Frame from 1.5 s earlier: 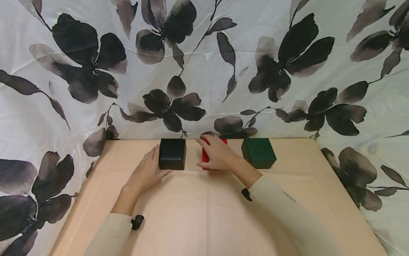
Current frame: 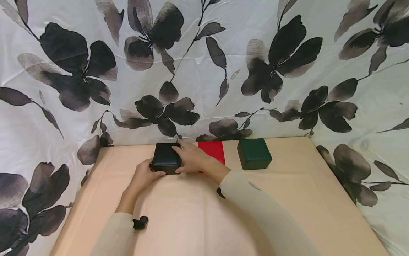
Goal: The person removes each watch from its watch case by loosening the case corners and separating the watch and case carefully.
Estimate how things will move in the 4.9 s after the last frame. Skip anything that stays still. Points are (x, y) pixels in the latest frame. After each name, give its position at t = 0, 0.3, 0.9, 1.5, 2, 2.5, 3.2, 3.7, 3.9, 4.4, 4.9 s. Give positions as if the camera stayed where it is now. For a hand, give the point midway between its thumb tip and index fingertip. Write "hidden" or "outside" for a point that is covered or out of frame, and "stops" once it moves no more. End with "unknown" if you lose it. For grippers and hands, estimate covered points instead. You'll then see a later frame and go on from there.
right hand: (178, 160) (178, 159) (177, 160) (176, 158) (176, 157) (176, 154) (176, 150) (176, 145) (176, 143) (177, 139) (177, 138)

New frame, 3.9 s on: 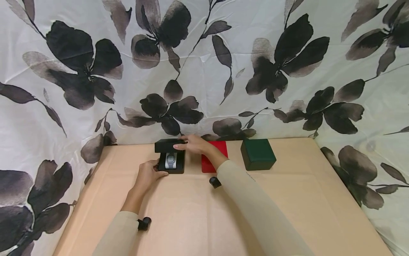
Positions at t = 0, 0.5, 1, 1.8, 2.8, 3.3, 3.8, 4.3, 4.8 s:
right hand: (180, 142) (181, 138) (181, 137) (180, 142) (181, 135) (182, 131) (182, 131) (184, 135) (187, 147)

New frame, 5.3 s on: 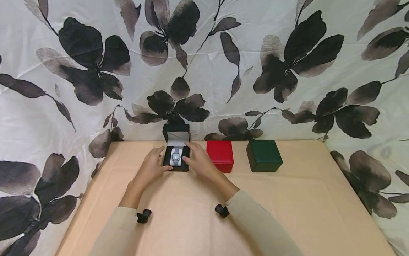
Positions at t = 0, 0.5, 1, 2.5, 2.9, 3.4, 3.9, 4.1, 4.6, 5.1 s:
left hand: (172, 157) (175, 156) (177, 157) (179, 157) (179, 158) (179, 157) (178, 155) (178, 154) (179, 153) (183, 153)

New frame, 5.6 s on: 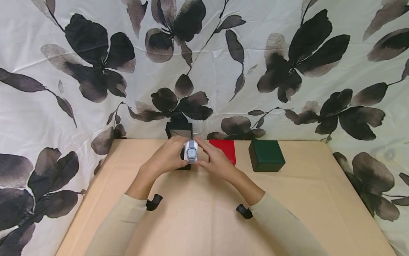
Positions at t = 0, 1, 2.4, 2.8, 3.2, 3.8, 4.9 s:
blue-gray wristwatch: (192, 152) (209, 158) (217, 162) stops
white watch cushion: (190, 151) (206, 156) (213, 159) stops
left hand: (192, 151) (210, 156) (216, 161) stops
right hand: (199, 151) (217, 157) (219, 163) stops

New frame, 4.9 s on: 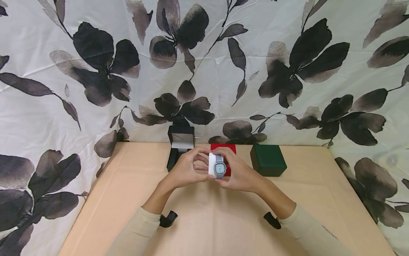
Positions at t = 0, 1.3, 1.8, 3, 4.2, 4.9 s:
blue-gray wristwatch: (220, 168) (221, 169) (223, 169) (216, 171) (203, 188) (202, 194)
white watch cushion: (213, 164) (213, 166) (212, 166) (196, 158) (188, 157) (186, 159)
left hand: (216, 166) (215, 166) (213, 166) (196, 160) (188, 159) (186, 160)
right hand: (220, 168) (221, 170) (222, 168) (218, 169) (203, 186) (202, 192)

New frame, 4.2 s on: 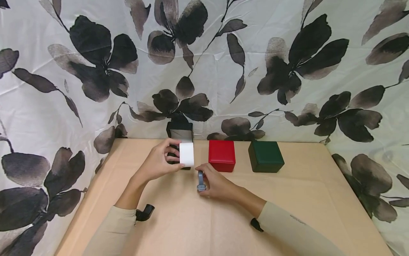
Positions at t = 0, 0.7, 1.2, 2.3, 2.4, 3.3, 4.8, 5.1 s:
blue-gray wristwatch: (201, 184) (200, 190) stops
white watch cushion: (187, 154) (184, 156) (180, 154) (176, 149) (177, 150) (178, 150) (179, 155) (180, 155)
left hand: (187, 156) (184, 157) (179, 154) (177, 149) (178, 149) (179, 149) (182, 154) (183, 154)
right hand: (202, 182) (200, 189) (201, 186) (193, 153) stops

